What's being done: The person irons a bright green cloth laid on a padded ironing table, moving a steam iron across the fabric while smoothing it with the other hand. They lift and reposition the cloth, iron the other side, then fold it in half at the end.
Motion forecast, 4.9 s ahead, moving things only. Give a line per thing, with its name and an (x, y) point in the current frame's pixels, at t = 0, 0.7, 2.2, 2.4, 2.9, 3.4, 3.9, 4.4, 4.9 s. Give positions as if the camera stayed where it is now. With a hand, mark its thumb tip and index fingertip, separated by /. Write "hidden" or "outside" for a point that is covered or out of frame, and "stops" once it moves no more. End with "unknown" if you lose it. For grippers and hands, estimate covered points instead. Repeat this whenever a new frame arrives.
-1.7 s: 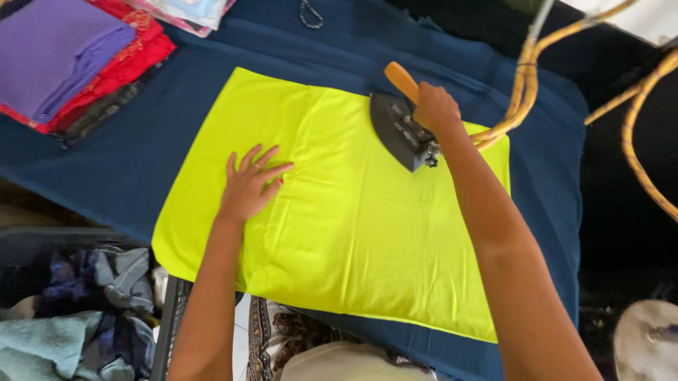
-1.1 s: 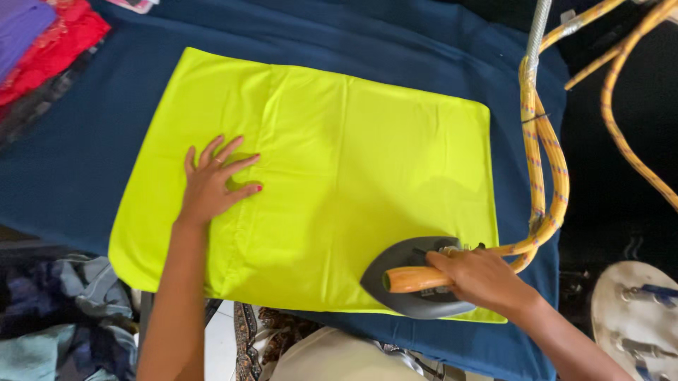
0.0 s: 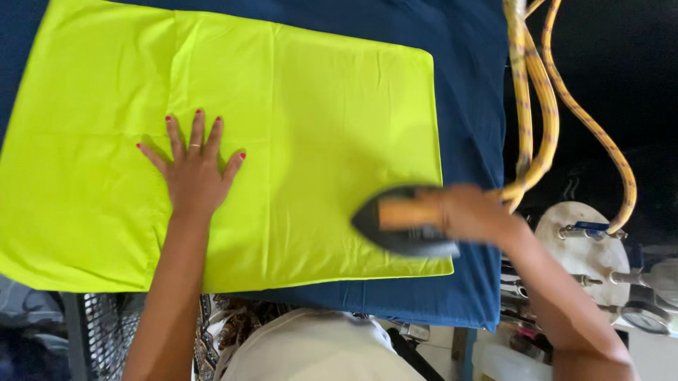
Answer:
steam iron with wooden handle: (408, 220) (425, 82) (203, 182) (246, 199) (341, 223) (131, 183) (303, 211) (339, 164) (216, 31)
left hand: (241, 156)/(218, 121) (247, 155)/(224, 121) (94, 180)/(73, 161) (98, 162)/(50, 152) (49, 152)/(45, 173) outside/(26, 146) (56, 148)/(20, 166) (115, 109)/(82, 77) (112, 107)/(78, 78)
right hand: (434, 224)/(411, 197) (448, 58)/(454, 43) (190, 165)/(187, 136) (247, 185)/(236, 158) (364, 223)/(354, 200) (101, 160)/(107, 136) (318, 207)/(311, 182) (349, 150)/(362, 138) outside

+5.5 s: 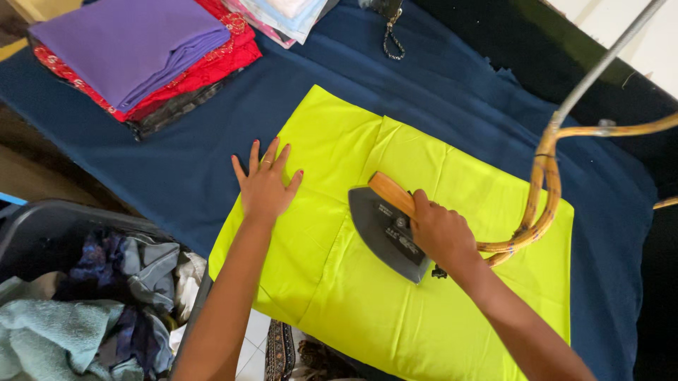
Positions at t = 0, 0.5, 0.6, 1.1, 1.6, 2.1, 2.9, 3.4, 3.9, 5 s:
steam iron with wooden handle: (394, 228) (341, 142) (338, 142) (404, 286) (469, 183) (466, 309) (544, 219) outside (559, 296) (612, 223)
left hand: (300, 173)/(286, 145) (290, 168)/(273, 144) (288, 167)/(271, 141) (281, 169)/(267, 142) (283, 169)/(293, 149) (369, 208)/(352, 171) (365, 205)/(365, 179) (361, 207)/(361, 181) (358, 209)/(358, 182) (384, 247)/(387, 235)
right hand: (414, 216)/(421, 204) (348, 118)/(349, 102) (341, 118)/(339, 99) (424, 295)/(406, 266) (483, 162)/(489, 148) (481, 305)/(471, 274) (565, 201)/(570, 188) outside/(529, 373) (585, 285)/(593, 275) (541, 266)/(565, 249)

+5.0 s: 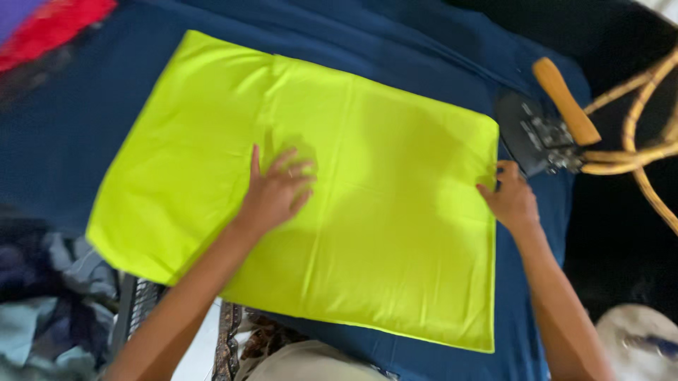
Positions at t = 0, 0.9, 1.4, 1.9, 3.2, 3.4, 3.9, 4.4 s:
bright green cloth: (312, 190) (305, 187) (330, 125) outside (329, 172) (341, 167) (325, 155) (325, 155)
left hand: (307, 195)/(309, 182) (222, 47)/(223, 35) unknown
right hand: (480, 187)/(502, 165) (481, 127)/(487, 118) (542, 44)/(555, 37) (651, 86)/(653, 86) (435, 222)/(439, 196) (332, 190)/(331, 151) (281, 184)/(278, 144) (282, 186)/(279, 145)

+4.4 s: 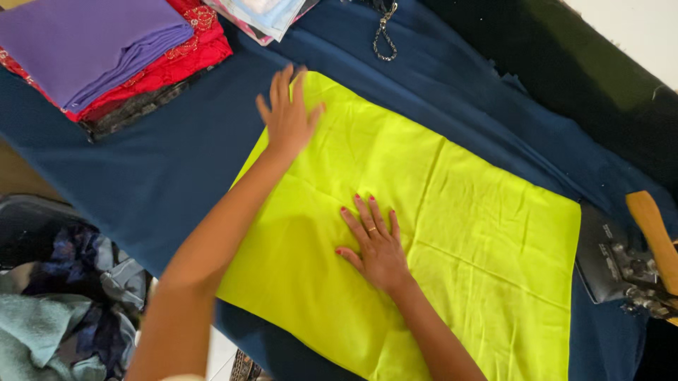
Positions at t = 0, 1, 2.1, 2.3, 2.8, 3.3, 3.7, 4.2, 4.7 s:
steam iron with wooden handle: (620, 254) (620, 254) (599, 256) (615, 264) (545, 305) (551, 229) (514, 252) (487, 234) (474, 191)
left hand: (320, 108)/(300, 70) (320, 261)/(303, 214) (495, 287)/(502, 244) (498, 287)/(504, 244) (484, 236)/(489, 211) (427, 249)/(435, 217) (374, 236)/(379, 202) (373, 223)/(373, 192) (376, 223)/(375, 191)
right hand: (339, 249)/(345, 209) (401, 321)/(418, 278) (618, 239)/(645, 241) (653, 243)/(671, 248) (569, 297)/(587, 280) (555, 211)/(581, 206) (525, 233)/(548, 228) (501, 220)/(511, 206) (493, 173)/(508, 162)

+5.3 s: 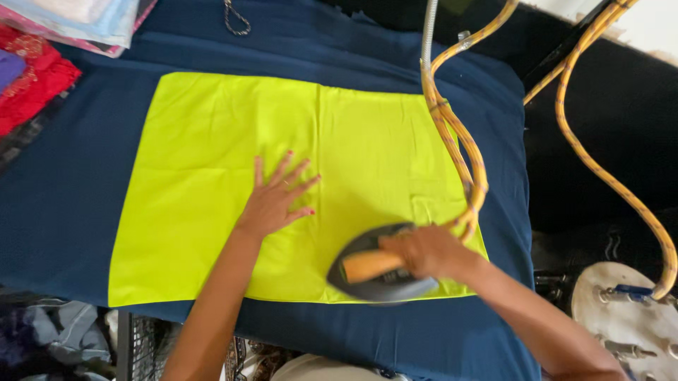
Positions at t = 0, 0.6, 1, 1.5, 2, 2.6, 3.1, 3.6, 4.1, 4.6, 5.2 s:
steam iron with wooden handle: (383, 265) (432, 143) (435, 204) (440, 260) (413, 121) (382, 219) (339, 134) (313, 120) (227, 98) (212, 123) (181, 160)
left hand: (312, 210)/(314, 174) (309, 211)/(312, 182) (304, 206)/(308, 181) (305, 208)/(309, 184) (308, 194)/(310, 173) (252, 159)/(236, 130) (184, 94)/(160, 92) (189, 89)/(179, 89) (166, 81)/(161, 79) (152, 188)/(146, 197) (79, 167)/(102, 164)
right hand: (401, 260)/(384, 242) (447, 119)/(451, 109) (452, 194)/(441, 172) (467, 248)/(461, 237) (423, 98)/(427, 87) (395, 210)/(400, 194) (338, 114)/(361, 110) (316, 104)/(332, 93) (209, 73)/(233, 62) (200, 103)/(205, 85) (171, 126)/(173, 114)

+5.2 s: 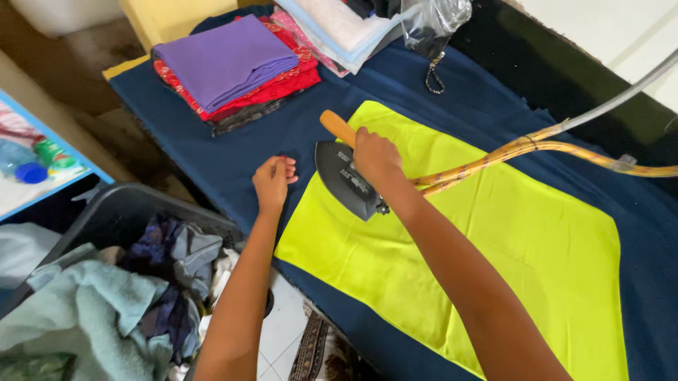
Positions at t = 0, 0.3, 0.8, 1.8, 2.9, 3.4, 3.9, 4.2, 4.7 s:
steam iron with wooden handle: (350, 175) (349, 214) (399, 274) (460, 334) (505, 232) (507, 197) outside (551, 346) (579, 242)
left hand: (285, 149)/(297, 154) (299, 136)/(301, 153) (321, 174)/(307, 171) (310, 174)/(300, 175) (427, 250)/(419, 216) (448, 263)/(446, 222) (451, 291)/(457, 246) (446, 297)/(454, 254) (443, 277)/(448, 244)
right hand: (359, 147)/(363, 139) (354, 192)/(348, 178) (416, 253)/(416, 242) (487, 343)/(468, 306) (527, 218)/(528, 203) (527, 177)/(532, 170) outside/(541, 368) (585, 345)/(585, 332) (608, 226)/(610, 218)

